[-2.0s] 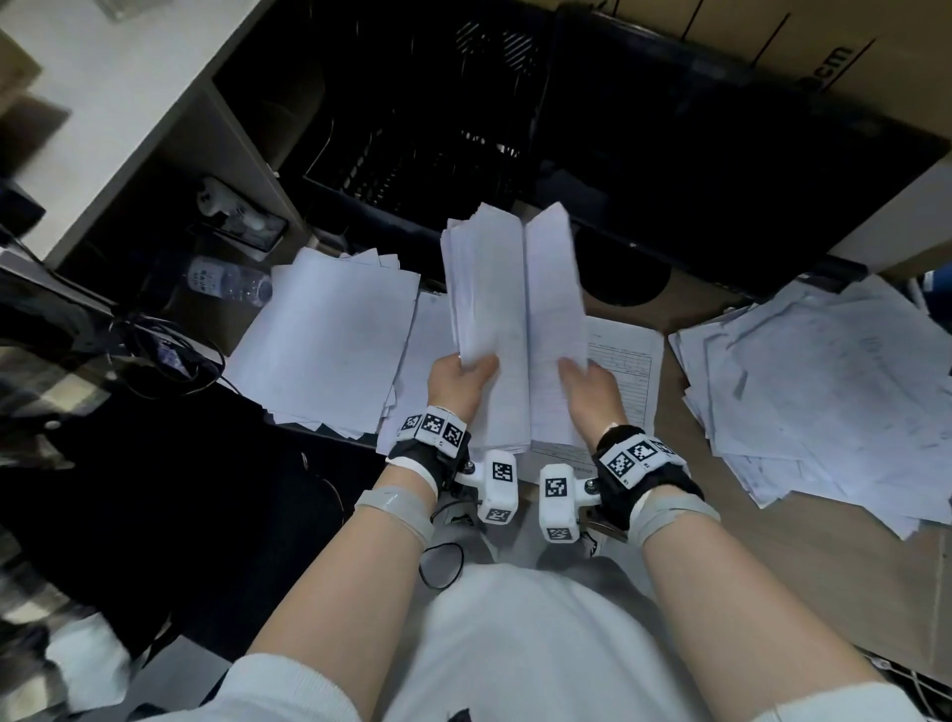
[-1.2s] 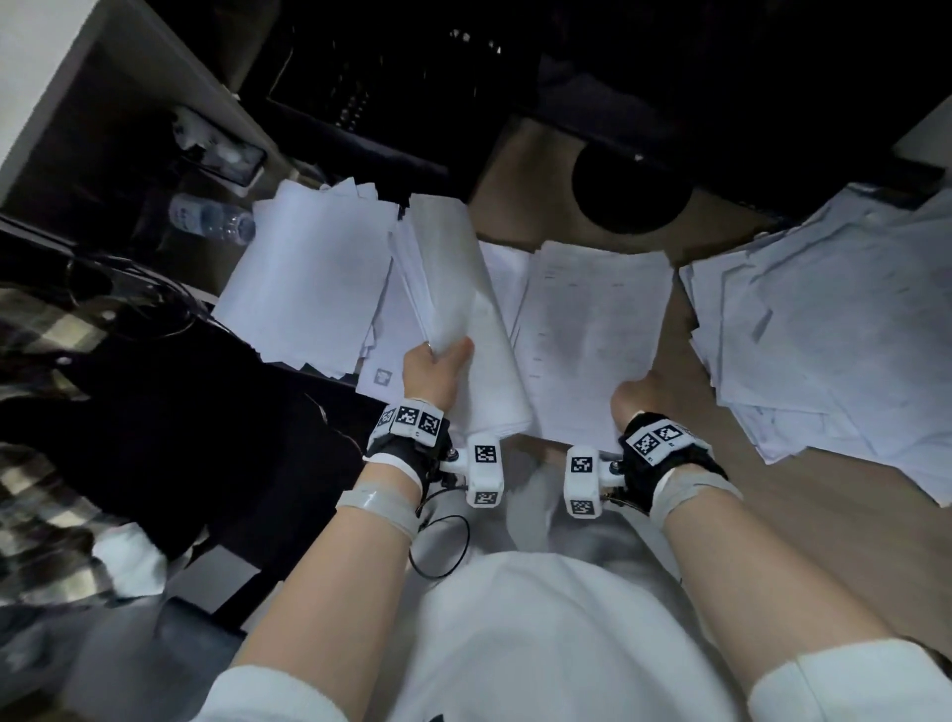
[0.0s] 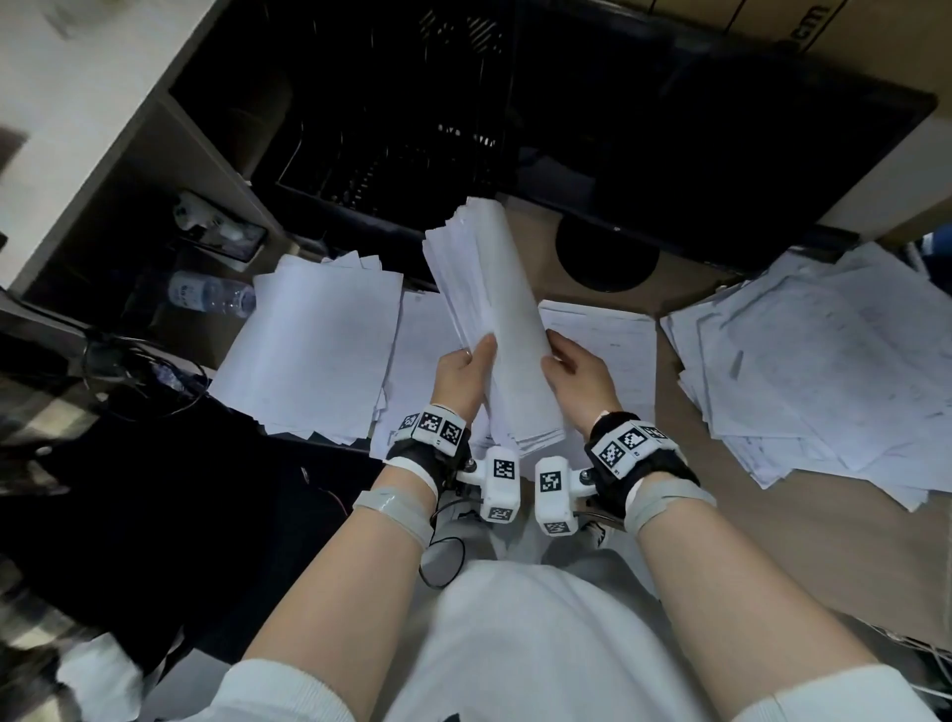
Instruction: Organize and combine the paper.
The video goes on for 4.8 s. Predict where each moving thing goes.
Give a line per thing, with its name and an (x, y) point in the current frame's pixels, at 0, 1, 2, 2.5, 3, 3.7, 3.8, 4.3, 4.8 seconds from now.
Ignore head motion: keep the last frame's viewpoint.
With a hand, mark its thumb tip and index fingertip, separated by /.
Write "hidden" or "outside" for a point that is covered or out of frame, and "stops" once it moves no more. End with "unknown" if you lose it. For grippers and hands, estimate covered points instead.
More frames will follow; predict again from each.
bundle of white papers: (495, 317) (506, 350) (516, 327) (499, 319) (502, 296) (498, 339) (494, 340) (502, 334) (473, 302)
printed form sheet: hidden hidden hidden (517, 300) (543, 323) (580, 387) (578, 387) (589, 391) (600, 372)
left hand: (490, 336)/(500, 367) (520, 384)/(505, 395) (499, 340)/(512, 366) (540, 353)/(528, 352) (522, 323)/(531, 345) (506, 372)/(501, 380) (501, 376)/(497, 386) (513, 369)/(503, 378) (461, 330)/(470, 360)
right hand: (542, 355)/(538, 334) (643, 417)/(639, 421) (558, 366)/(557, 367) (537, 330)/(535, 352) (567, 335)/(551, 344) (650, 435)/(650, 435) (650, 445)/(663, 441) (640, 425)/(667, 436) (515, 364)/(524, 358)

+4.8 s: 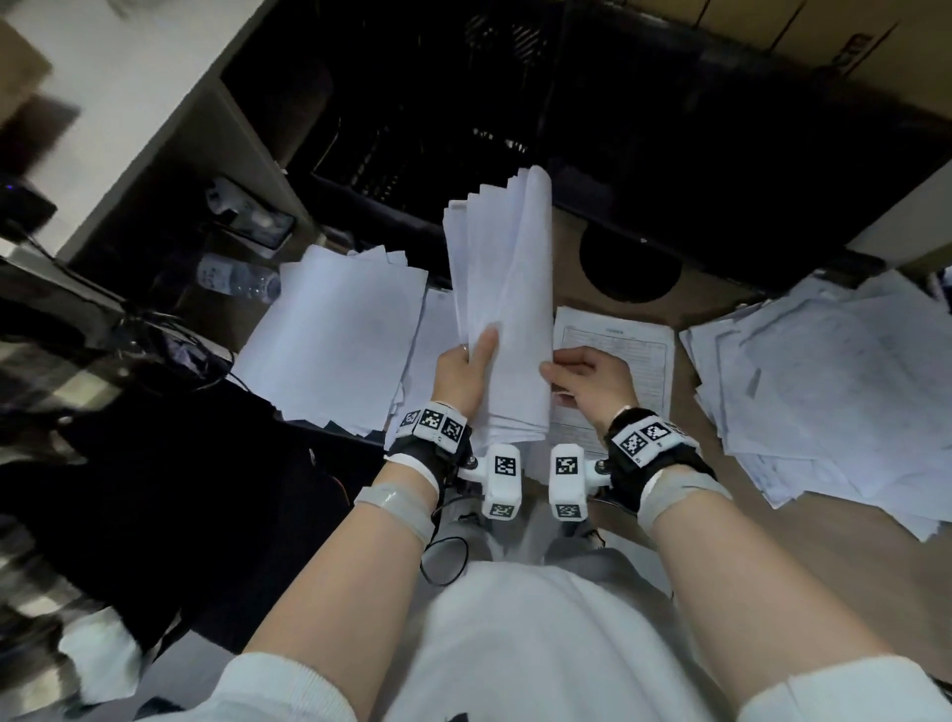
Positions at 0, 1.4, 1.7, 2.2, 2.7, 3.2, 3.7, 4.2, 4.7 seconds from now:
bundle of white papers: (506, 302) (478, 307) (433, 322) (263, 337) (256, 351) (352, 320) (394, 348) (460, 348) (575, 363)
blank white sheet: hidden (532, 319) (510, 323) (391, 335) (329, 342) stops
sheet with a column of short marks: hidden hidden hidden hidden hidden hidden (465, 324) (563, 368) (620, 403)
left hand: (492, 329)/(498, 358) (527, 358)/(519, 363) (450, 379)/(449, 379) (296, 382)/(304, 394) (292, 395)/(286, 403) (364, 357)/(350, 394) (391, 376)/(379, 412) (454, 371)/(447, 408) (579, 406)/(572, 412)
right hand: (543, 366)/(551, 361) (559, 339)/(542, 352) (566, 365)/(562, 383) (453, 369)/(453, 377) (357, 369)/(385, 352) (422, 347)/(421, 343) (498, 370)/(500, 391) (625, 420)/(627, 418) (654, 419)/(674, 398)

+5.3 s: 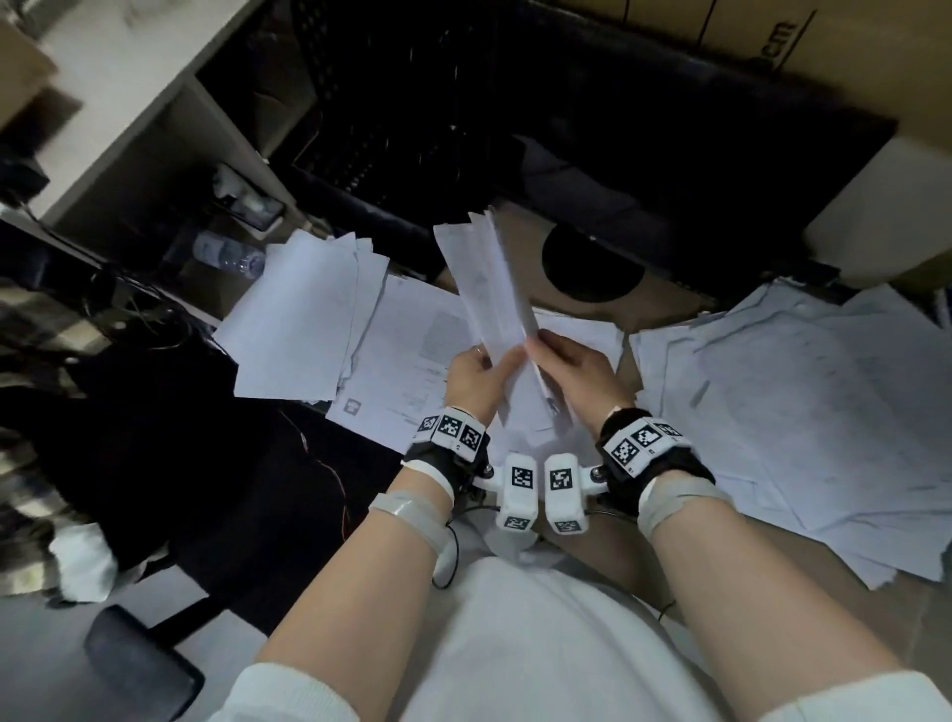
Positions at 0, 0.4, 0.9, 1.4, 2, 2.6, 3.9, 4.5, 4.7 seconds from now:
bundle of white papers: (498, 316) (495, 301) (455, 302) (364, 334) (304, 326) (310, 327) (412, 311) (354, 288) (347, 308)
sheet with sparse text: hidden (547, 334) (537, 308) (409, 334) (362, 335) (388, 367) stops
highlighted text sheet: hidden hidden hidden hidden hidden hidden (435, 317) (288, 313) (336, 308)
left hand: (523, 344)/(518, 360) (527, 340)/(522, 336) (455, 364)/(461, 357) (360, 382)/(363, 376) (300, 372)/(304, 367) (315, 362)/(295, 386) (424, 363)/(417, 381) (364, 340)/(364, 353) (340, 357)/(354, 357)
right hand: (531, 338)/(526, 343) (556, 336)/(548, 355) (588, 359)/(580, 362) (477, 399)/(470, 407) (439, 398)/(434, 407) (421, 393)/(455, 389) (500, 323)/(494, 342) (382, 349)/(382, 350) (443, 363)/(436, 376)

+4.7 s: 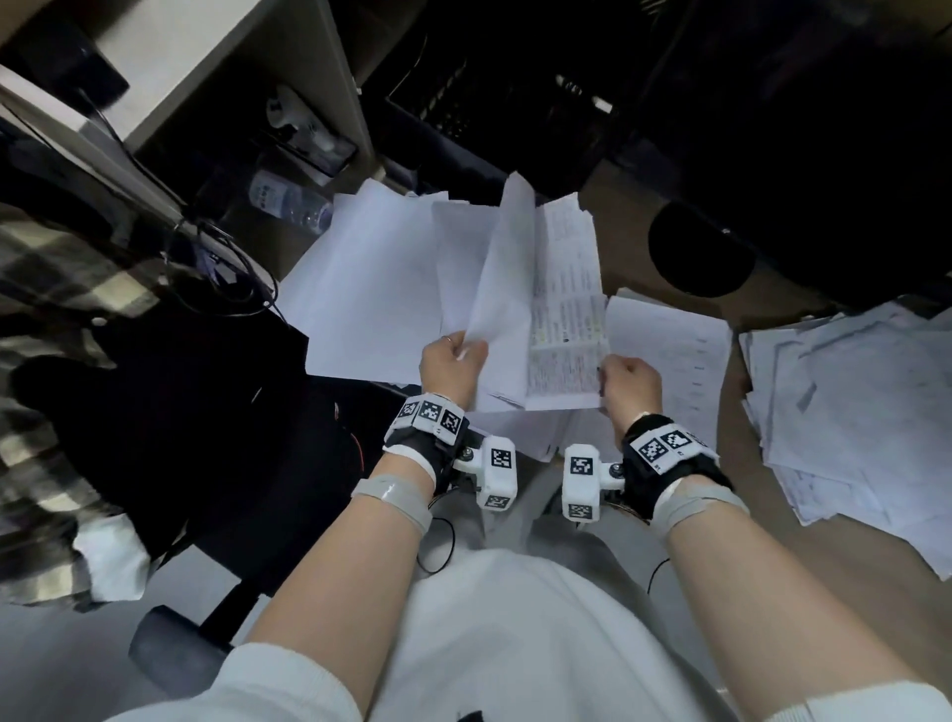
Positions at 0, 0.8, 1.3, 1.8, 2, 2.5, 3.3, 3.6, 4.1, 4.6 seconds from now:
bundle of white papers: (491, 290) (436, 285) (457, 286) (513, 287) (550, 277) (498, 284) (474, 290) (466, 291) (420, 296) (324, 278)
highlighted text sheet: (567, 305) (531, 353) (549, 353) (561, 323) stops
blank white sheet: hidden hidden hidden hidden hidden hidden (527, 331) (544, 305) (505, 338) (427, 283)
left hand: (484, 347)/(491, 346) (426, 340)/(427, 338) (448, 345)/(444, 348) (513, 358)/(473, 364) (530, 369)/(518, 352) (502, 319)/(509, 341) (494, 318)/(497, 330) (485, 341)/(483, 346) (428, 347)/(425, 352) (357, 327)/(336, 339)
right hand: (603, 362)/(595, 376) (564, 418)/(563, 419) (556, 415)/(560, 434) (525, 320)/(540, 327) (551, 306)/(563, 307) (546, 324)/(549, 309) (542, 327)/(529, 323) (582, 344)/(579, 371) (548, 374)/(549, 398) (439, 324)/(444, 317)

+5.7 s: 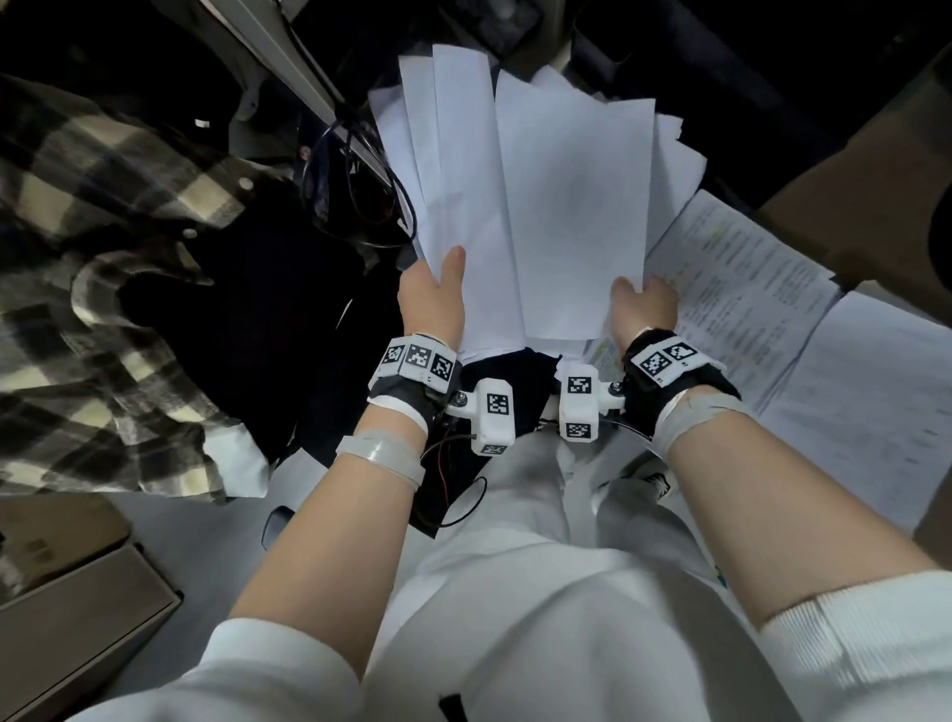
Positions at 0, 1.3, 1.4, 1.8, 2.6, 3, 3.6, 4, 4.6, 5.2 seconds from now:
bundle of white papers: (458, 201) (493, 217) (489, 218) (633, 247) (757, 338) (771, 369) (573, 291) (519, 237) (776, 348) (769, 324)
blank white sheet: (573, 211) hidden hidden (509, 207) (509, 207) (509, 207) hidden hidden hidden hidden
sheet with lines of text: hidden (589, 224) (587, 230) (704, 293) hidden hidden (741, 307) stops
blank white sheet: hidden hidden hidden hidden (808, 342) (819, 382) (649, 300) (561, 217) stops
left hand: (455, 249)/(456, 246) (494, 252)/(485, 272) (486, 255)/(477, 280) (617, 279)/(599, 305) (733, 353)/(709, 384) (738, 380)/(726, 398) (567, 315)/(556, 333) (483, 249)/(519, 278) (670, 347)/(707, 327) (779, 321)/(748, 326)
right hand: (624, 278)/(621, 285) (622, 270)/(609, 284) (619, 271)/(608, 284) (746, 343)/(729, 344) (866, 372)/(810, 375) (838, 431)/(828, 460) (709, 365)/(699, 370) (618, 292)/(642, 278) (786, 387)/(781, 393) (775, 360)/(765, 337)

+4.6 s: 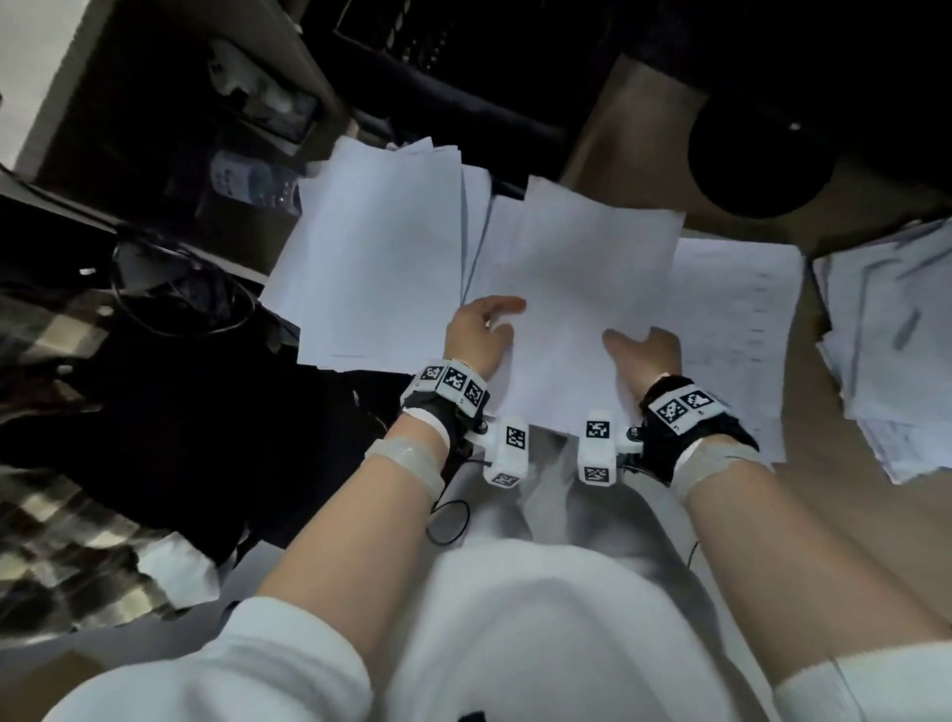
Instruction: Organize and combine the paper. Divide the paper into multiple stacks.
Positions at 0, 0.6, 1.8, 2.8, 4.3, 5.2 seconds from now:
bundle of white papers: (580, 305) (537, 289) (543, 310) (560, 315) (548, 318) (548, 318)
left hand: (500, 333)/(523, 306) (543, 285)/(542, 295) (473, 324)/(465, 305) (513, 323)/(479, 294) (805, 350)/(776, 333) (947, 343)/(940, 343)
right hand: (606, 335)/(613, 340) (558, 317)/(548, 300) (600, 360)/(593, 355) (591, 338)/(609, 350) (886, 403)/(858, 403) outside

